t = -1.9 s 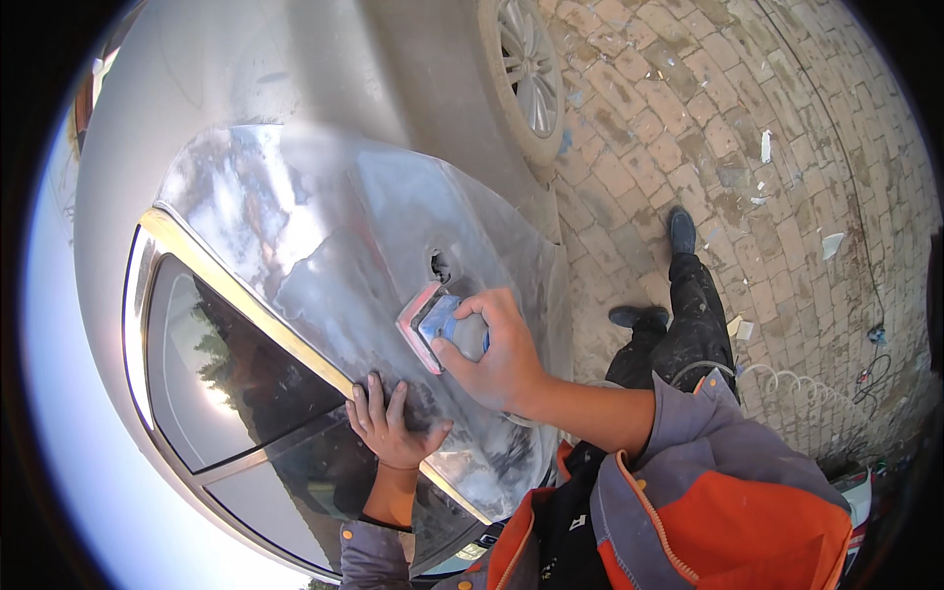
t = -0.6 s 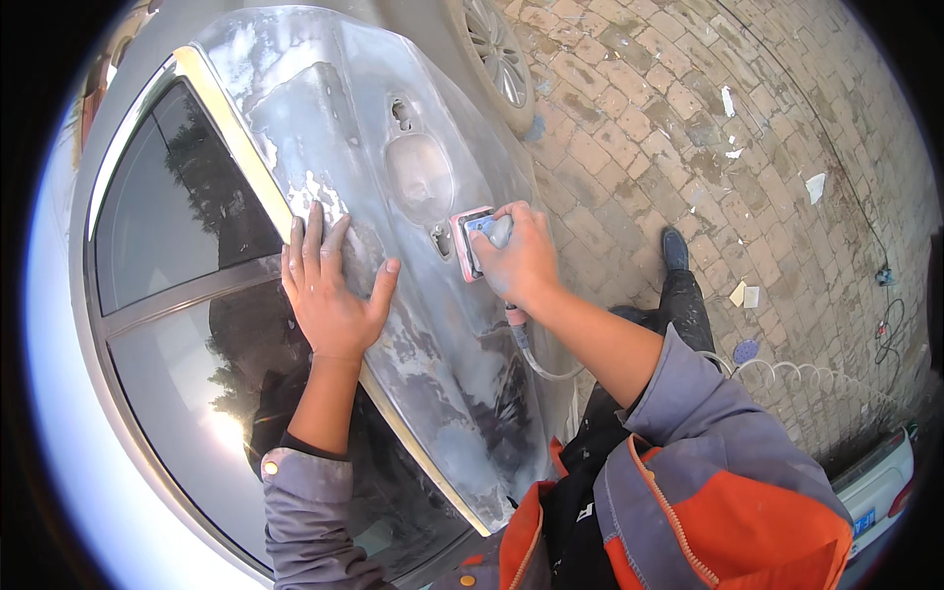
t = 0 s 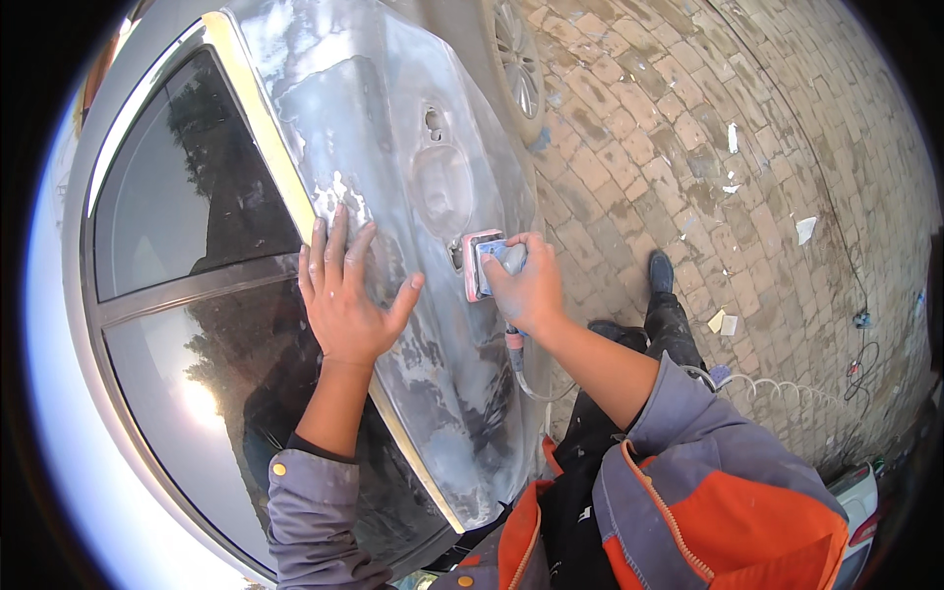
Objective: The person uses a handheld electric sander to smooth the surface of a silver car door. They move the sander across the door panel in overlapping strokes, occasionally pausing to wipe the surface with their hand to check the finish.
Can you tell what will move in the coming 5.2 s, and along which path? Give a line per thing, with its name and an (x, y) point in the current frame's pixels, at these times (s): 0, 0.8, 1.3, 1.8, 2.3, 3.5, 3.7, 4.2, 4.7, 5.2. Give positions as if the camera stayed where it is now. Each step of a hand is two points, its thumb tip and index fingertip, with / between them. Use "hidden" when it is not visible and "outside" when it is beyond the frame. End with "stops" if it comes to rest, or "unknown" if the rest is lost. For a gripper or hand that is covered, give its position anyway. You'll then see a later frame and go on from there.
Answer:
blue and pink handheld sander with hose: (490, 263) (492, 253) (491, 276) (498, 272) (493, 257) (496, 248) (495, 278) (487, 297) (456, 299) (451, 287)
right hand: (487, 256)/(513, 243) (485, 253)/(512, 237) (485, 276)/(512, 260) (495, 268)/(519, 253) (490, 256)/(515, 237) (491, 249)/(518, 234) (492, 276)/(516, 259) (487, 302)/(507, 284) (457, 313)/(476, 285) (445, 294)/(467, 271)

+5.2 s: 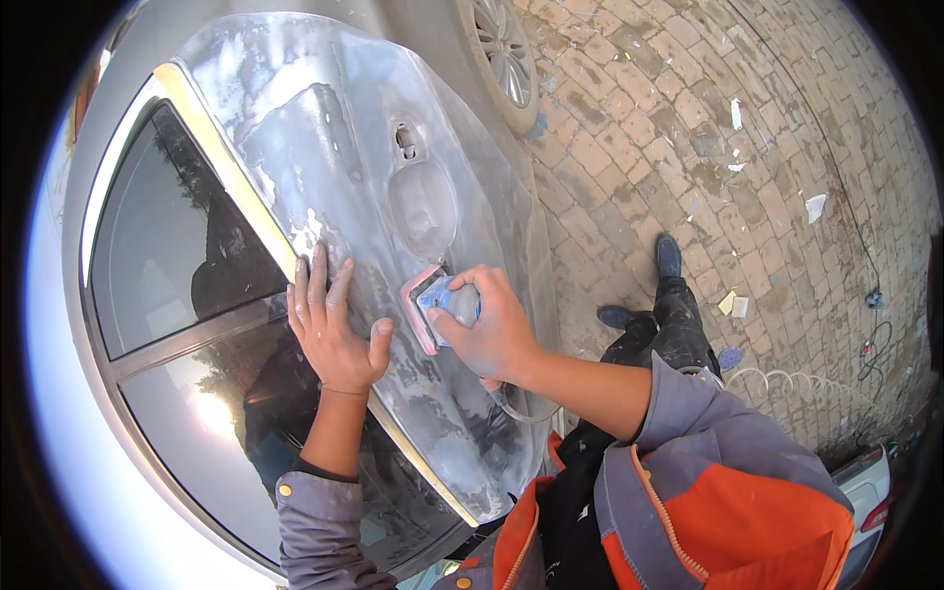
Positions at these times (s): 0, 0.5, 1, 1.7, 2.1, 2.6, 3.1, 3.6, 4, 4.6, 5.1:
blue and pink handheld sander with hose: (440, 305) (437, 309) (450, 312) (450, 326) (460, 314) (471, 333) (474, 339) (477, 301) (491, 263) (502, 230) (505, 203)
right hand: (434, 314)/(456, 287) (434, 317)/(455, 287) (449, 325)/(467, 297) (457, 346)/(469, 313) (463, 336)/(475, 306) (472, 352)/(487, 322) (473, 359)/(489, 330) (477, 314)/(497, 286) (485, 275)/(507, 248) (499, 242)/(518, 220) (500, 211)/(518, 191)

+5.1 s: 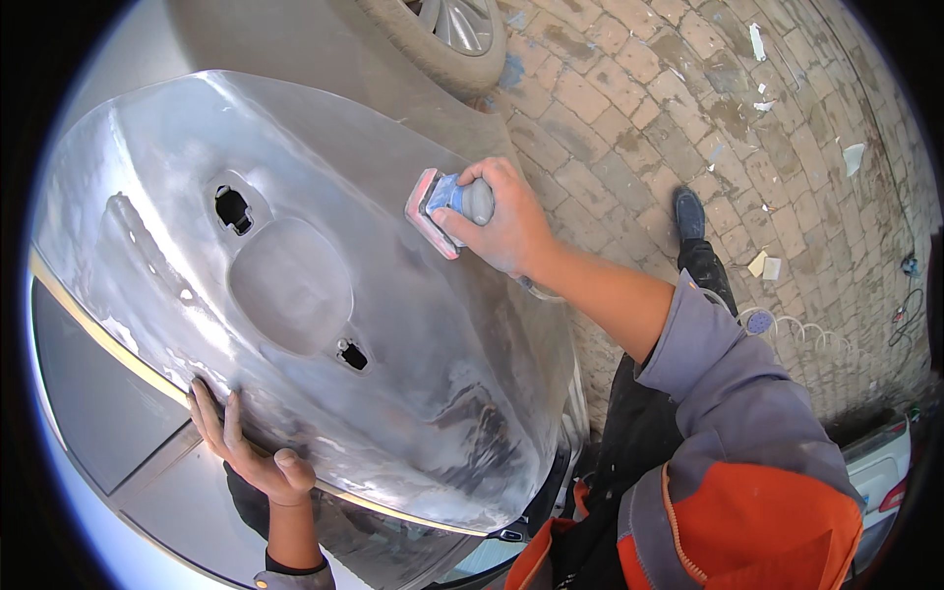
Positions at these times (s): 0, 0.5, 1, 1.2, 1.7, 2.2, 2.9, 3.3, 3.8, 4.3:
blue and pink handheld sander with hose: (447, 206) (480, 271) (518, 398) (501, 363) (501, 358) (495, 361) (491, 356) (459, 397) (451, 392) (497, 313)
left hand: (283, 451)/(225, 390) (256, 443)/(205, 379) (213, 423)/(184, 366) (213, 424)/(185, 367) (227, 432)/(191, 372) (230, 435)/(192, 375) (239, 435)/(197, 375) (253, 430)/(206, 374) (253, 429)/(205, 373) (243, 430)/(202, 373)
right hand: (440, 221)/(464, 184) (475, 281)/(494, 251) (514, 411)/(527, 385) (504, 385)/(518, 358) (501, 379)/(516, 350) (493, 377)/(512, 347) (488, 371)/(509, 342) (461, 417)/(480, 389) (451, 413)/(471, 382) (493, 317)/(516, 294)

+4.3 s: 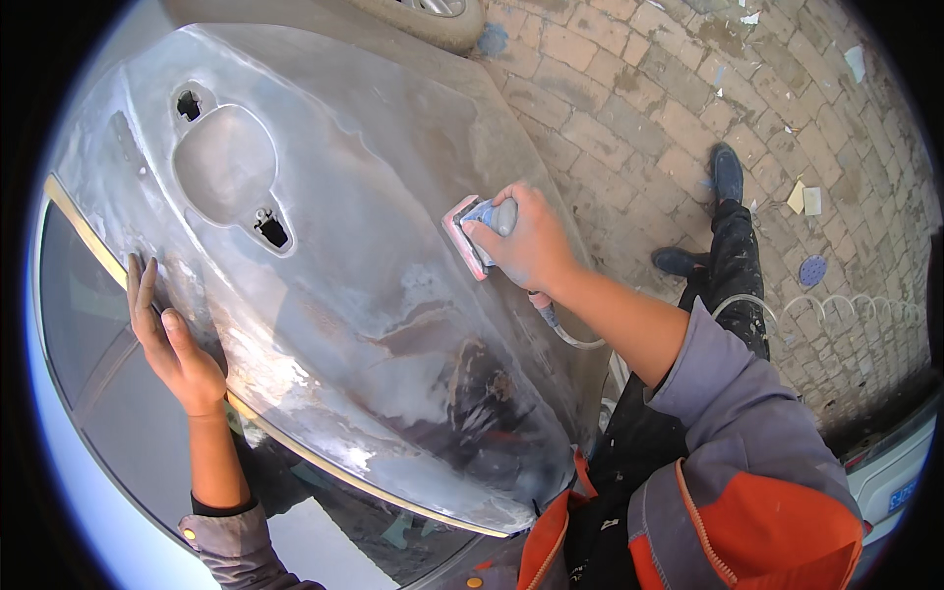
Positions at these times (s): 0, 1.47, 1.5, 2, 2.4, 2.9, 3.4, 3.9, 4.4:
blue and pink handheld sander with hose: (478, 230) (458, 375) (455, 382) (504, 313) (593, 300) (639, 306) (668, 296) (679, 283) (678, 290)
left hand: (163, 310)/(148, 260) (180, 271)/(152, 239) (181, 271)/(153, 239) (187, 267)/(157, 240) (407, 324)/(340, 268) (431, 343)/(356, 291) (508, 342)/(465, 287) (547, 423)/(533, 376) (533, 380)/(515, 328)
right hand: (470, 231)/(500, 210) (458, 391)/(480, 354) (457, 399)/(477, 363) (498, 319)/(525, 287) (583, 304)/(609, 269) (633, 306)/(655, 272) (662, 300)/(682, 265) (673, 289)/(695, 253) (678, 301)/(693, 258)

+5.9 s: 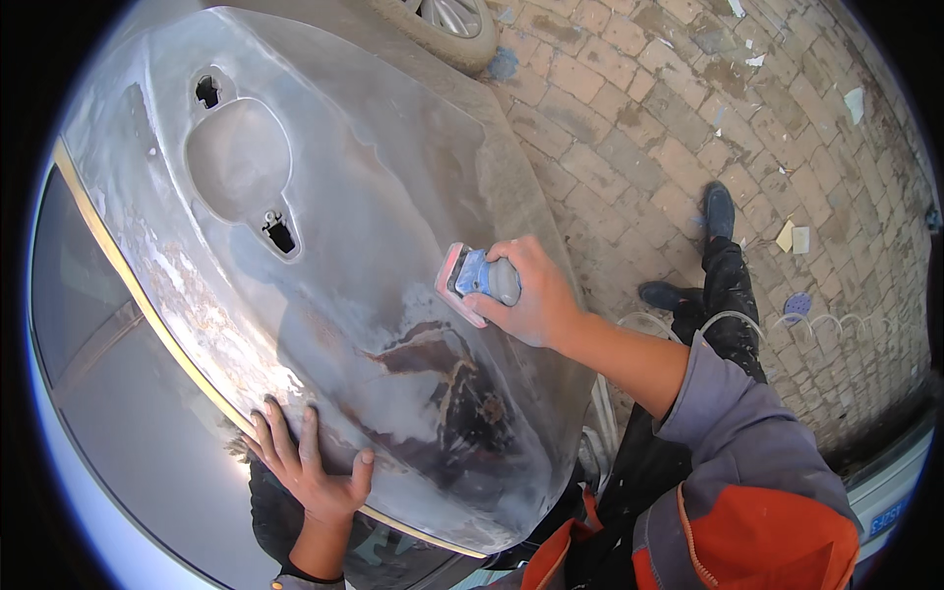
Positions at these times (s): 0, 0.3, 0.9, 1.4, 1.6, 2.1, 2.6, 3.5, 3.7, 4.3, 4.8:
blue and pink handheld sander with hose: (475, 279) (464, 225) (451, 356) (294, 361) (392, 452) (302, 369) (150, 89) (127, 50) hidden hidden hidden
left hand: (366, 449)/(306, 407) (366, 449)/(306, 408) (358, 431)/(310, 400) (377, 494)/(345, 492) (465, 530)/(442, 527) (439, 497)/(407, 493) (267, 553)/(252, 567) stops
right hand: (472, 301)/(489, 253) (462, 244)/(484, 202) (458, 379)/(468, 333) (331, 388)/(299, 346) (419, 465)/(392, 450) (338, 386)/(294, 360) (153, 101)/(150, 55) unknown

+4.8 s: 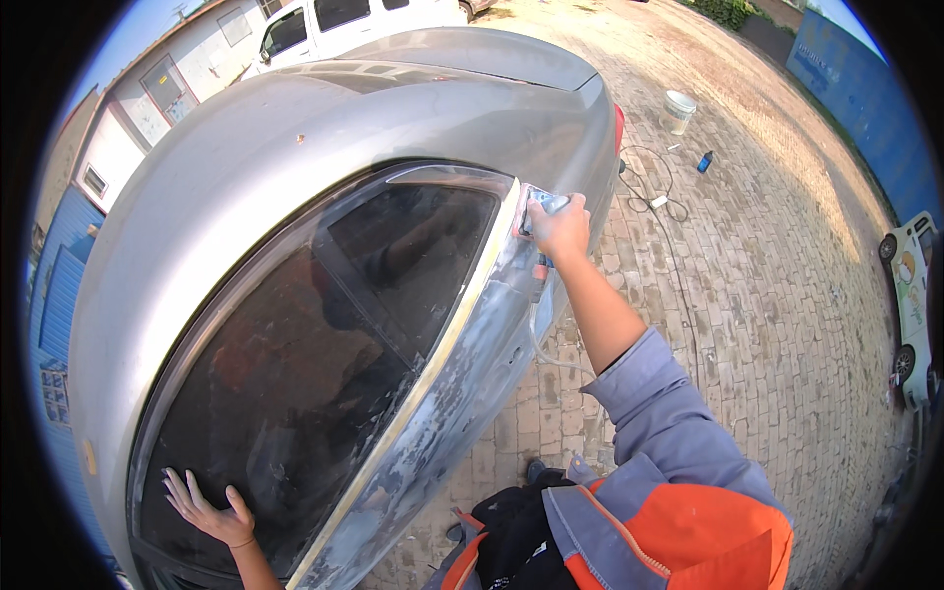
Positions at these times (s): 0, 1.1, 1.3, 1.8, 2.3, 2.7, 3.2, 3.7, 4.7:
blue and pink handheld sander with hose: (537, 209) (537, 213) (537, 206) (530, 236) (523, 260) (541, 236) (512, 300) (534, 255) (474, 372)
right hand: (532, 207)/(568, 201) (531, 210)/(570, 202) (532, 203)/(570, 193) (523, 231)/(563, 224) (517, 252)/(556, 246) (533, 223)/(572, 224) (508, 289)/(550, 287) (525, 242)/(565, 244) (468, 365)/(510, 363)

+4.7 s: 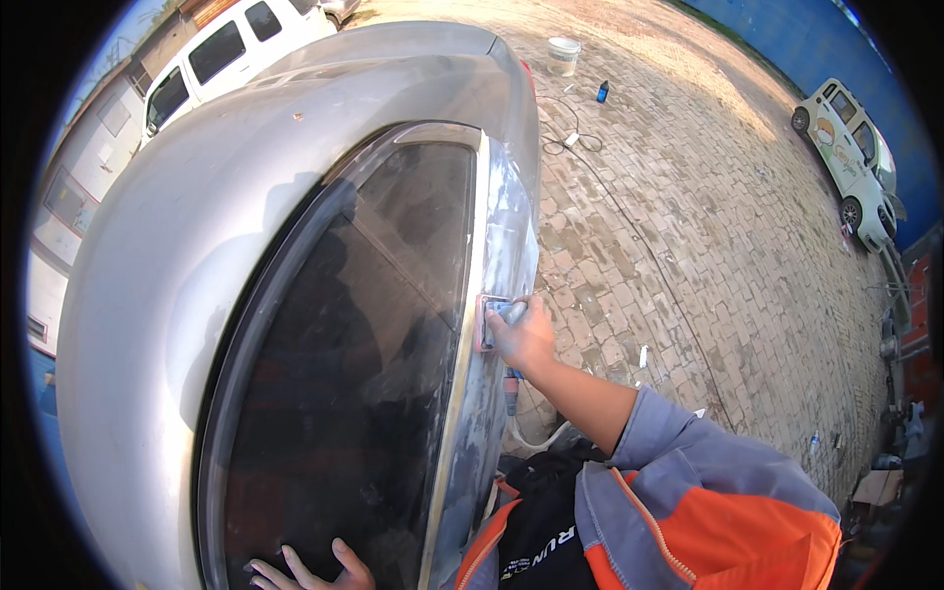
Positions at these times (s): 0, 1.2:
blue and pink handheld sander with hose: (497, 320) (501, 294)
right hand: (491, 314)/(524, 300) (493, 287)/(524, 278)

